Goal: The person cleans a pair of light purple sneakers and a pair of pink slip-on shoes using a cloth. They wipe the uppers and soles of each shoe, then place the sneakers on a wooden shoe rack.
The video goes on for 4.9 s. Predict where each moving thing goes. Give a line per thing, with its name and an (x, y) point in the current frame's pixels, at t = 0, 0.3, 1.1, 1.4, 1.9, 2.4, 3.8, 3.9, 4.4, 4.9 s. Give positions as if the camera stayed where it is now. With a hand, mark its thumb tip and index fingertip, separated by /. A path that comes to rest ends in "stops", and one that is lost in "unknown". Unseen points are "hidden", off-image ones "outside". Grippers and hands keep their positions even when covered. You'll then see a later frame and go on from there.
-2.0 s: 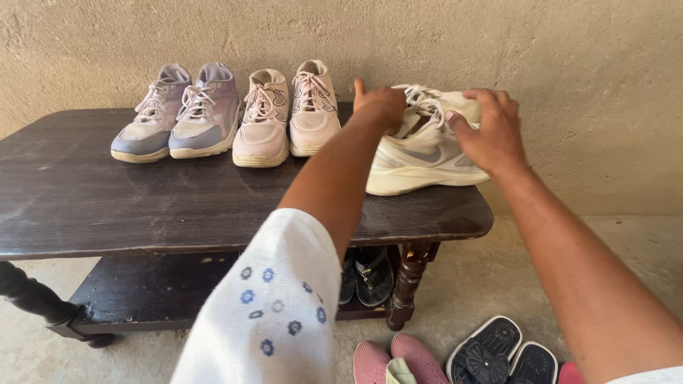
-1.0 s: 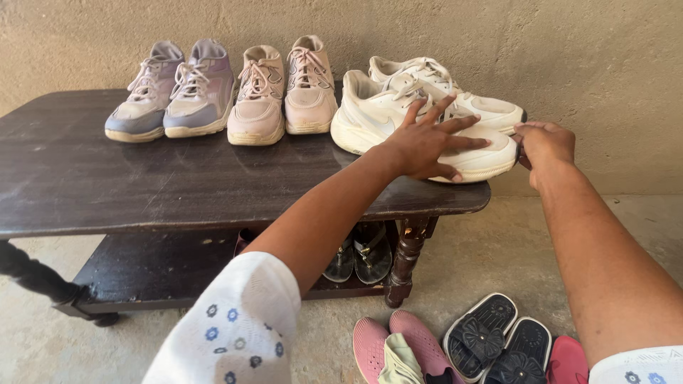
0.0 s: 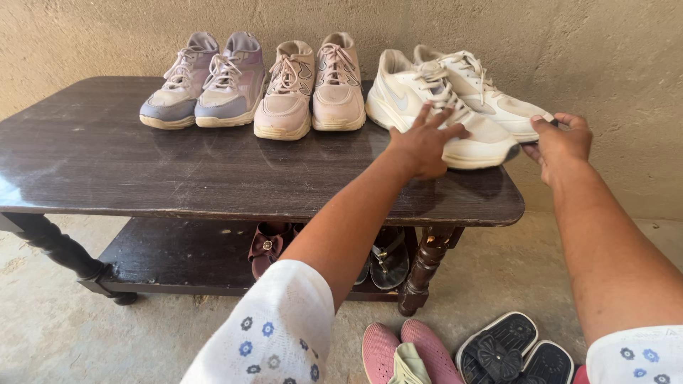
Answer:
white sneaker: (438, 117) (420, 98) (391, 81) (384, 79) (384, 79) (391, 89) hidden hidden hidden hidden
white sneaker: (482, 94) (481, 84) (449, 83) (444, 80) (446, 81) (450, 89) hidden hidden hidden hidden
left hand: (436, 168)/(467, 134) (495, 145)/(456, 97) (409, 148)/(419, 121) (403, 145)/(418, 120) (412, 161)/(420, 117) (415, 163)/(412, 130) (209, 326)/(211, 307) (168, 363)/(171, 342) outside outside
right hand: (536, 120)/(556, 115) (529, 109)/(542, 118) (445, 126)/(462, 117) (434, 124)/(457, 108) (428, 148)/(494, 115) (410, 162)/(432, 123) (214, 323)/(205, 311) (208, 347)/(197, 343) outside outside/(192, 380)

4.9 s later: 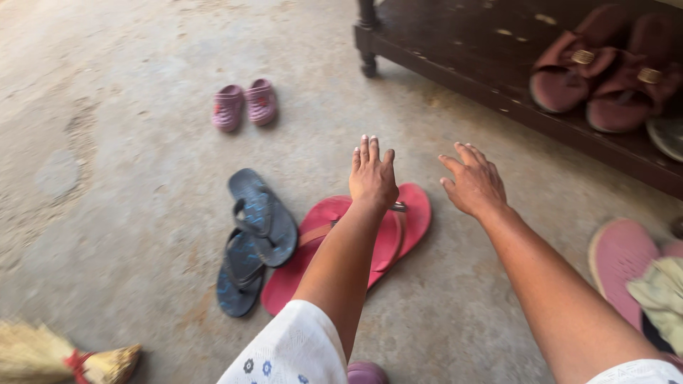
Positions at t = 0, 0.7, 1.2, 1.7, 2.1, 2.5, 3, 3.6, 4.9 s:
pink slip-on shoe: (624, 279) (624, 279) (616, 284) (572, 267) (561, 258) (573, 265) (573, 261) (563, 265) (560, 267)
pale green cloth: (662, 299) (661, 297) outside outside (617, 245) (596, 246) (648, 254) (596, 238) (604, 260)
left hand: (383, 176)/(388, 151) (570, 247)/(589, 219) (611, 303)/(634, 266) (555, 250)/(580, 235) (582, 302)/(585, 269) (576, 301)/(575, 262) (569, 286)/(576, 256) (582, 295)/(574, 255) (556, 295)/(556, 257)
right hand: (443, 182)/(442, 157) (642, 309)/(667, 260) outside outside (624, 262)/(622, 232) (603, 293)/(577, 259) (646, 277)/(631, 261) (618, 261)/(589, 235) (626, 289)/(598, 262)

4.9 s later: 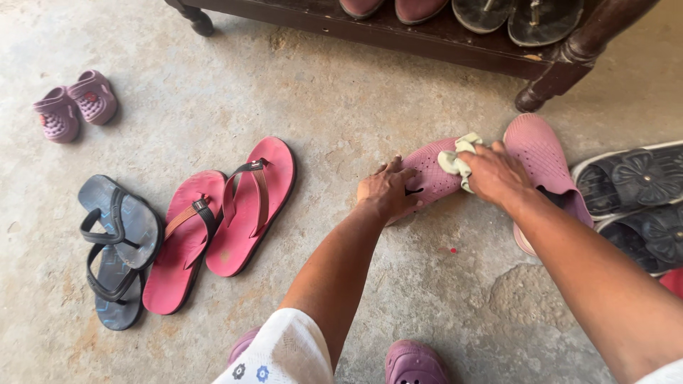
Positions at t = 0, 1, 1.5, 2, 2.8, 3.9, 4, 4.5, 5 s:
pink slip-on shoe: (425, 179) (427, 184) (428, 183) (428, 182) (427, 179) (403, 168) (407, 160) (425, 143) (407, 163)
pale green cloth: (459, 159) (440, 160) (427, 160) (421, 161) (466, 145) (485, 156) (498, 145) (484, 92) (466, 110)
left hand: (422, 207)/(417, 171) (421, 196)/(424, 172) (420, 195)/(423, 174) (420, 194)/(423, 173) (419, 192)/(422, 170) (405, 170)/(416, 167) (406, 153)/(415, 154) (422, 138)/(425, 132) (459, 133)/(442, 46)
right hand: (481, 178)/(457, 162) (439, 181)/(437, 161) (425, 182)/(425, 154) (423, 177)/(420, 142) (469, 162)/(467, 136) (485, 152)/(499, 137) (499, 139)/(509, 129) (462, 100)/(477, 75) (454, 123)/(457, 90)

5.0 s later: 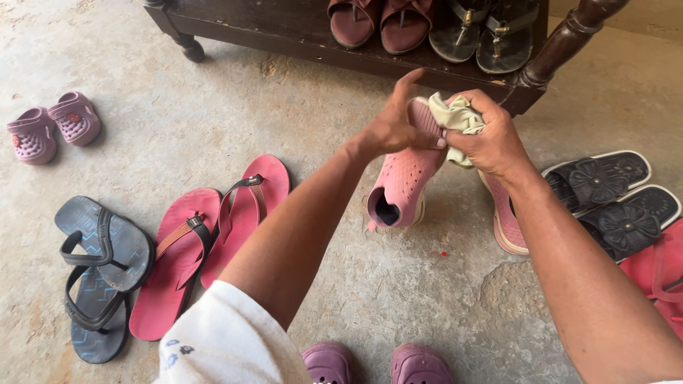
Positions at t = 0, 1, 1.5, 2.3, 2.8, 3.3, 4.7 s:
pink slip-on shoe: (406, 171) (410, 176) (406, 178) (391, 179) (386, 174) (391, 190) (395, 191)
pale green cloth: (456, 123) (451, 148) (431, 127) (440, 127) (404, 172) (421, 180) (409, 165)
left hand: (450, 142)/(430, 72) (418, 133)/(417, 117) (409, 136)/(408, 123) (411, 135)/(401, 115) (368, 148)/(370, 137) (361, 186)/(369, 166) (384, 175)/(390, 167)
right hand: (446, 134)/(447, 106) (440, 144)/(437, 127) (422, 115)/(418, 100) (443, 107)/(443, 102) (409, 167)/(402, 144) (424, 182)/(415, 163) (422, 184)/(407, 170)

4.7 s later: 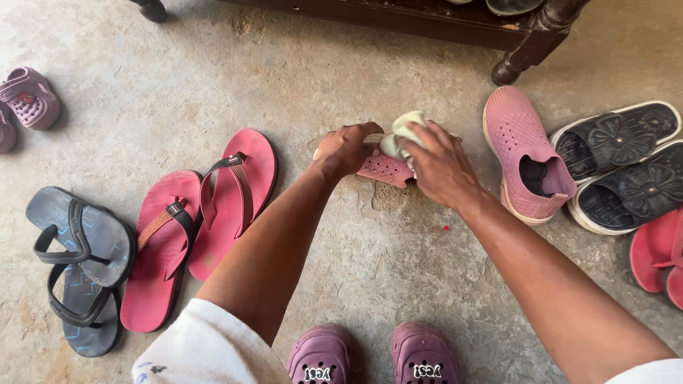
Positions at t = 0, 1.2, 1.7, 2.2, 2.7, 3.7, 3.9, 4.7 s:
pink slip-on shoe: (388, 164) (395, 158) (406, 156) (400, 164) (374, 159) (369, 165) (374, 166) (402, 139)
pale green cloth: (403, 134) (438, 132) (448, 129) (433, 135) (409, 124) (411, 140) (425, 134) (431, 74)
left hand: (376, 146)/(383, 137) (380, 147)/(383, 132) (421, 165)/(410, 135) (401, 150)/(405, 142) (385, 144)/(391, 135) (382, 151)/(382, 131) (383, 153)/(379, 135) (401, 127)/(400, 89)
right hand: (418, 155)/(402, 140) (435, 137)/(443, 132) (446, 134)/(456, 114) (431, 147)/(429, 132) (411, 146)/(404, 136) (405, 153)/(406, 128) (416, 141)/(418, 124) (417, 84)/(422, 54)

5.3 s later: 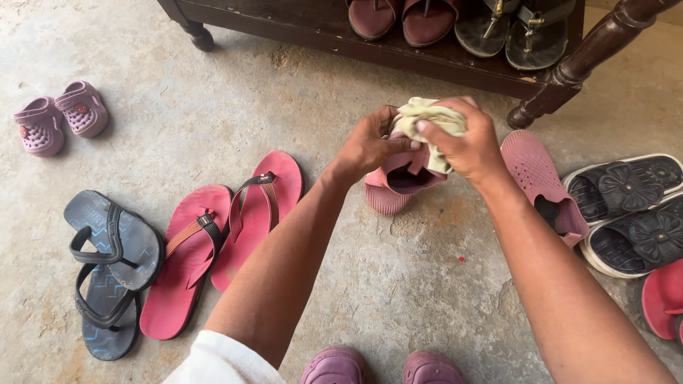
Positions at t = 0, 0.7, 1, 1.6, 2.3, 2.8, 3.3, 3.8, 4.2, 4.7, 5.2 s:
pink slip-on shoe: (406, 169) (399, 165) (409, 169) (401, 179) (376, 191) (383, 195) (402, 183) (430, 169) (420, 162) (431, 172) (431, 170)
pale green cloth: (431, 124) (422, 115) (444, 135) (406, 136) (406, 169) (432, 167) (439, 163) (459, 164) (446, 169) (416, 131) (445, 161)
left hand: (421, 145)/(414, 118) (406, 141)/(401, 116) (400, 142)/(397, 124) (392, 175)/(388, 143) (349, 201)/(358, 165) (365, 190)/(365, 167) (391, 185)/(404, 156) (423, 191)/(440, 117) (413, 176)/(373, 105) (421, 183)/(404, 134) (421, 185)/(407, 137)
right hand: (421, 127)/(428, 112) (415, 117)/(422, 108) (436, 122)/(437, 124) (400, 136)/(406, 132) (398, 168)/(406, 159) (432, 164)/(438, 154) (443, 164)/(447, 151) (466, 156)/(469, 148) (452, 161)/(455, 156) (425, 132)/(424, 113) (451, 177)/(444, 156)

